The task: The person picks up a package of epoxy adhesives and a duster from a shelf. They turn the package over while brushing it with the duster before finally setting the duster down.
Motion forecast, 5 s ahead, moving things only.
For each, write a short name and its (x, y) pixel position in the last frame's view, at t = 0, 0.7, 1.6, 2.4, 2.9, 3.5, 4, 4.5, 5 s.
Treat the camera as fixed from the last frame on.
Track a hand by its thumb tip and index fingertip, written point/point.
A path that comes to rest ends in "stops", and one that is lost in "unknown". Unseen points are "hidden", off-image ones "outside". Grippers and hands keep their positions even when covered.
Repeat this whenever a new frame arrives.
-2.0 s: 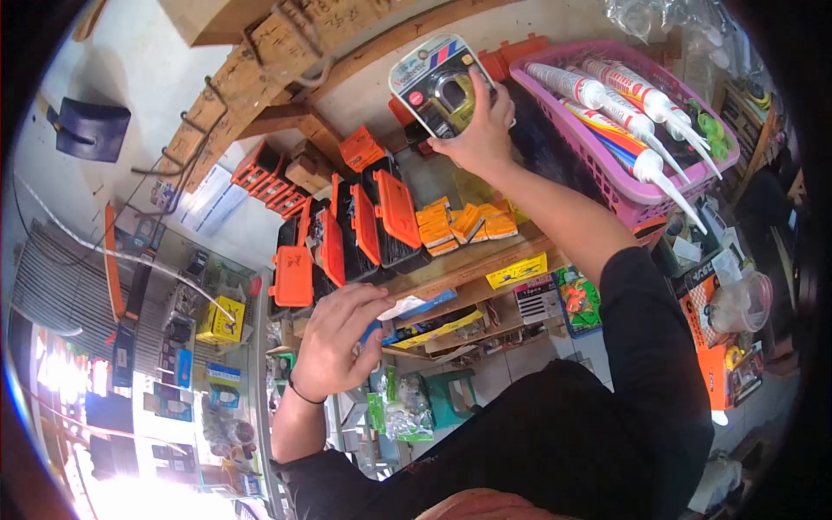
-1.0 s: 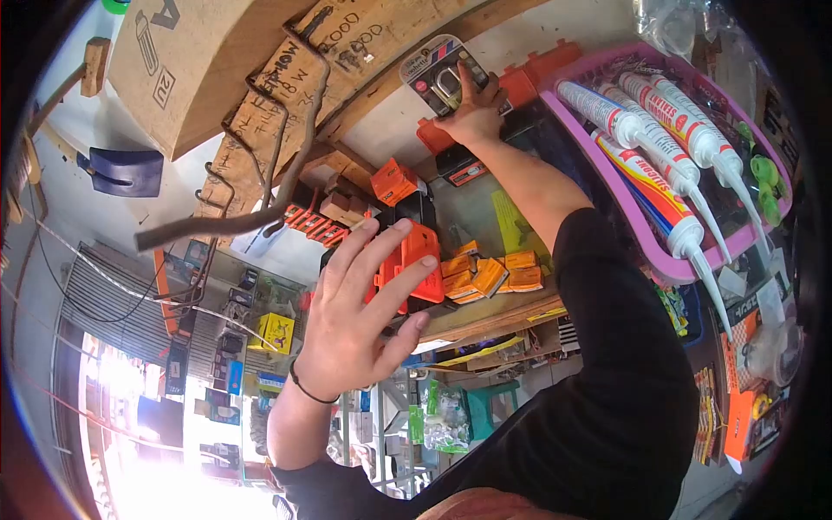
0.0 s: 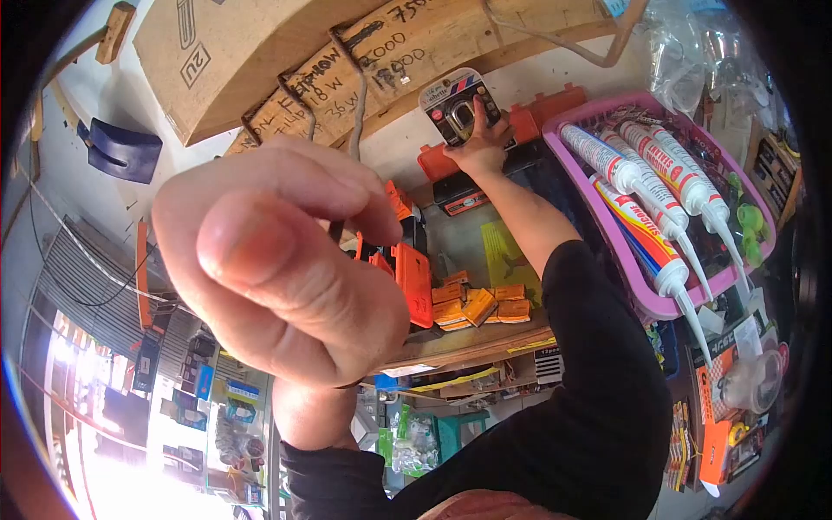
white sealant tube with colourful label: (601, 159) (601, 159) (601, 159) (601, 159) (604, 158) (609, 152) (613, 149) (620, 145) (643, 166)
left hand: (183, 274)/(299, 164) (171, 283)/(304, 188) (364, 293)/(278, 123) (627, 285)/(645, 267) (650, 195)/(654, 175) (647, 191)/(652, 177) (639, 191)/(648, 181) (643, 185)/(641, 180) (643, 127)/(638, 118)
right hand: (445, 150)/(479, 98) (444, 145)/(474, 92) (425, 194)/(438, 175) (678, 408)/(684, 395) (735, 291)/(743, 276) (701, 259)/(708, 239) (700, 273)/(707, 246) (698, 283)/(708, 252) (694, 283)/(703, 257)

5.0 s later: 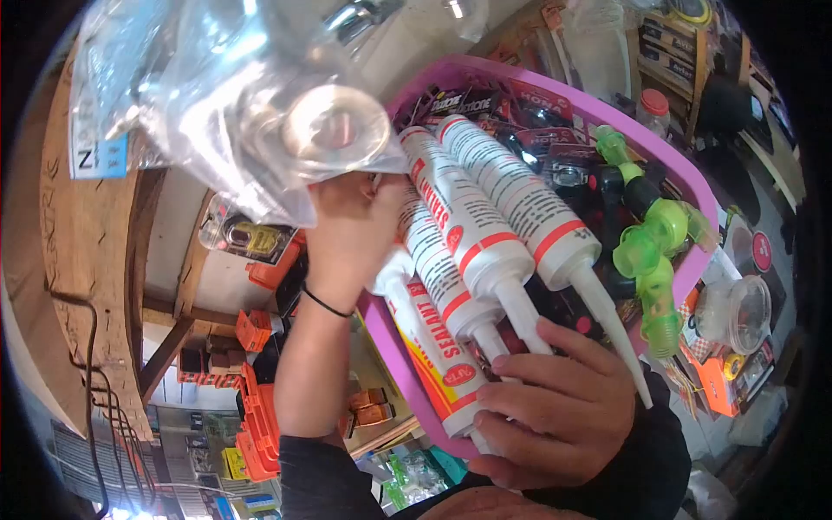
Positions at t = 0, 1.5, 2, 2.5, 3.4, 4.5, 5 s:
Dextone epoxy adhesive pack: hidden hidden hidden hidden hidden (396, 289) (423, 282)
Dextone epoxy adhesive pack: hidden hidden hidden hidden hidden (464, 304) (469, 322)
white sealant tube with red lettering: (464, 214) (485, 210) (497, 232) (517, 230) (518, 278) (539, 286) (538, 276)
left hand: (389, 168)/(385, 152) (444, 99)/(416, 102) (448, 104)/(424, 99) (446, 113)/(424, 95) (379, 119)/(369, 109) (391, 386)/(398, 345) (447, 117)/(437, 110)
right hand: (482, 459)/(496, 424) (485, 426)/(476, 405) (526, 473)/(527, 465) (580, 483)/(631, 476) (565, 465)/(601, 448) (582, 460)/(593, 452) (564, 450)/(588, 438)

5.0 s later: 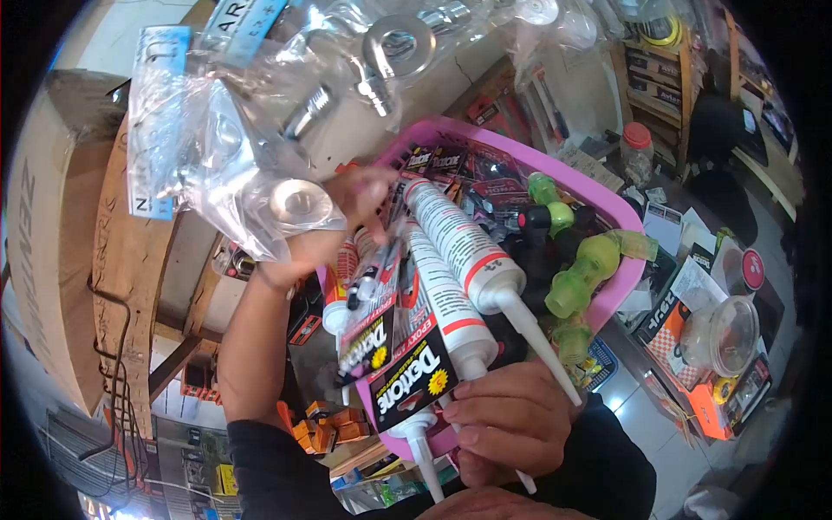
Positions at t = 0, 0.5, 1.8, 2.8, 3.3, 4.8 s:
Dextone epoxy adhesive pack: (369, 309) (369, 309) (369, 309) (369, 309) (369, 309) (351, 370)
Dextone epoxy adhesive pack: (410, 341) (410, 341) (410, 341) (410, 341) (410, 341) (424, 350)
Dextone epoxy adhesive pack: (422, 162) (452, 174) hidden (380, 165) (385, 202) (411, 286)
white sealant tube with red band: (464, 244) (464, 244) (464, 244) (476, 263) (473, 258) hidden
left hand: (386, 187)/(392, 176) (456, 170)/(441, 150) (439, 156)/(431, 141) (353, 149)/(342, 144) (351, 235)/(345, 218) (352, 384)/(313, 346)
right hand: (458, 442)/(469, 430) (455, 442)/(467, 420) (563, 409)/(603, 388) (554, 397)/(582, 395) (548, 376)/(567, 369) (511, 350)/(487, 325)

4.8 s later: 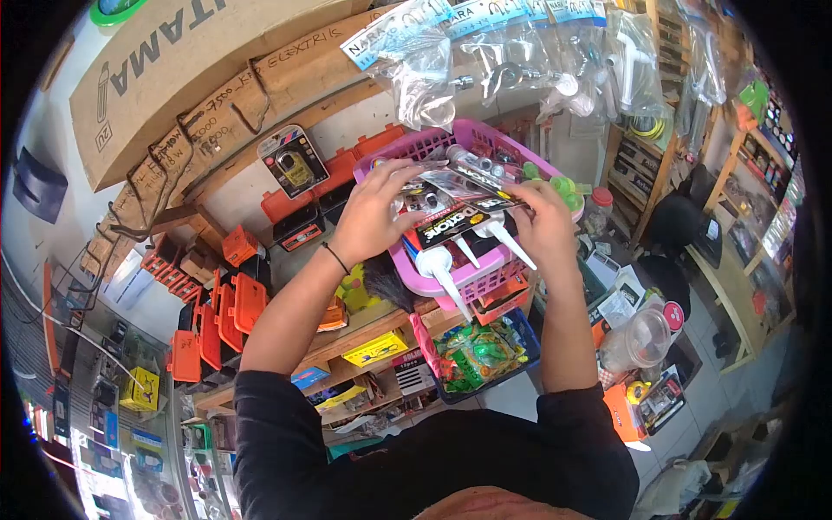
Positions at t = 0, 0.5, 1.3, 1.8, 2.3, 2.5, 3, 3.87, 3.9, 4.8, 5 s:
Dextone epoxy adhesive pack: (429, 198) (429, 195) (285, 309) (339, 429) (352, 429) (344, 415) (351, 420) hidden hidden (344, 421) (348, 421)
Dextone epoxy adhesive pack: (465, 208) (452, 204) (439, 211) (439, 211) hidden hidden hidden hidden hidden hidden hidden
dark feather duster with pink handle: (390, 283) (390, 283) (390, 283) (390, 283) (390, 283) (390, 283) (390, 283) (390, 283) (390, 283) (410, 305) (414, 317)
left hand: (420, 211)/(420, 171) (395, 189)/(397, 180) (245, 303)/(228, 300) (300, 402)/(308, 388) (307, 419)/(349, 412) (305, 402)/(345, 397) (313, 402)/(352, 398) unknown
right hand: (519, 207)/(513, 187) (503, 203)/(494, 172) (392, 370)/(392, 353) (350, 449)/(347, 440) (356, 447)/(359, 445) (367, 429)/(364, 435) (434, 356)/(410, 364) (402, 352)/(405, 342) (404, 350)/(408, 339) (435, 405)/(437, 388) (427, 416)/(429, 400)

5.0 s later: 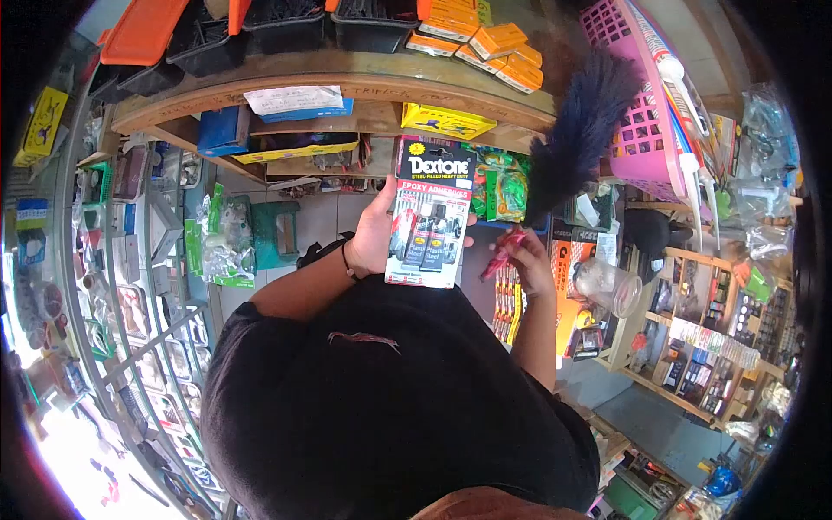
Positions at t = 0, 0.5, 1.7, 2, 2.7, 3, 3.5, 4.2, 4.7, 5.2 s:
Dextone epoxy adhesive pack: (430, 214) (425, 208) (405, 188) (401, 191) (410, 184) (409, 184) (407, 189) (413, 191) (468, 187) (596, 131)
dark feather duster with pink handle: (576, 146) (573, 142) (457, 218) (455, 219) (407, 248) (425, 229) (464, 213) (430, 233) (518, 227) (532, 192)
left hand: (391, 168)/(462, 188) (384, 164)/(456, 181) (363, 157)/(419, 154) (362, 158)/(424, 150) (390, 170)/(443, 168) (370, 165)/(431, 159) (363, 153)/(435, 152) (380, 168)/(441, 166) (426, 144)/(490, 159) (575, 90)/(609, 126)
right hand: (508, 248)/(509, 228) (560, 196)/(528, 192) (479, 296)/(469, 304) (476, 295)/(468, 305) (467, 297)/(464, 311) (472, 294)/(466, 306) (477, 293)/(468, 303) (468, 305)/(461, 315) (508, 297)/(494, 312) (545, 264)/(534, 282)

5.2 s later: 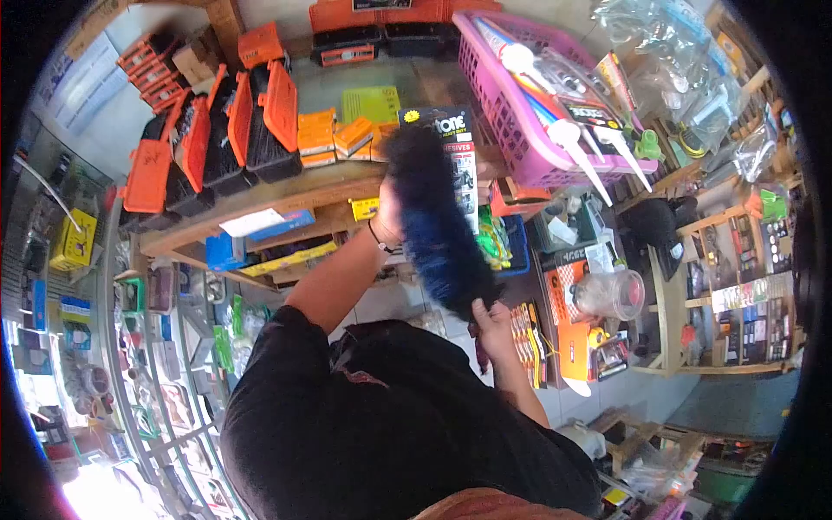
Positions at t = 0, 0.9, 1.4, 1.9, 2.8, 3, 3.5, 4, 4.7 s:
Dextone epoxy adhesive pack: (449, 162) (464, 147) (461, 144) (436, 140) (445, 142) (450, 141) (467, 138) (465, 137) (441, 142)
dark feather duster with pink handle: (439, 237) (462, 194) (430, 211) (477, 191) (476, 186) (489, 180) (457, 185) (442, 194) (475, 182)
left hand: (407, 143)/(466, 150) (431, 120)/(487, 134) (436, 120)/(480, 131) (410, 110)/(456, 114) (427, 110)/(476, 115) (423, 102)/(475, 114) (432, 110)/(487, 119) (435, 112)/(485, 122) (421, 108)/(462, 114)
right hand: (476, 294)/(474, 313) (473, 258)/(471, 275) (470, 267)/(469, 282) (484, 252)/(474, 270) (480, 249)/(473, 266) (480, 245)/(472, 259) (475, 251)/(472, 269) (479, 254)/(476, 271) (483, 247)/(473, 264)

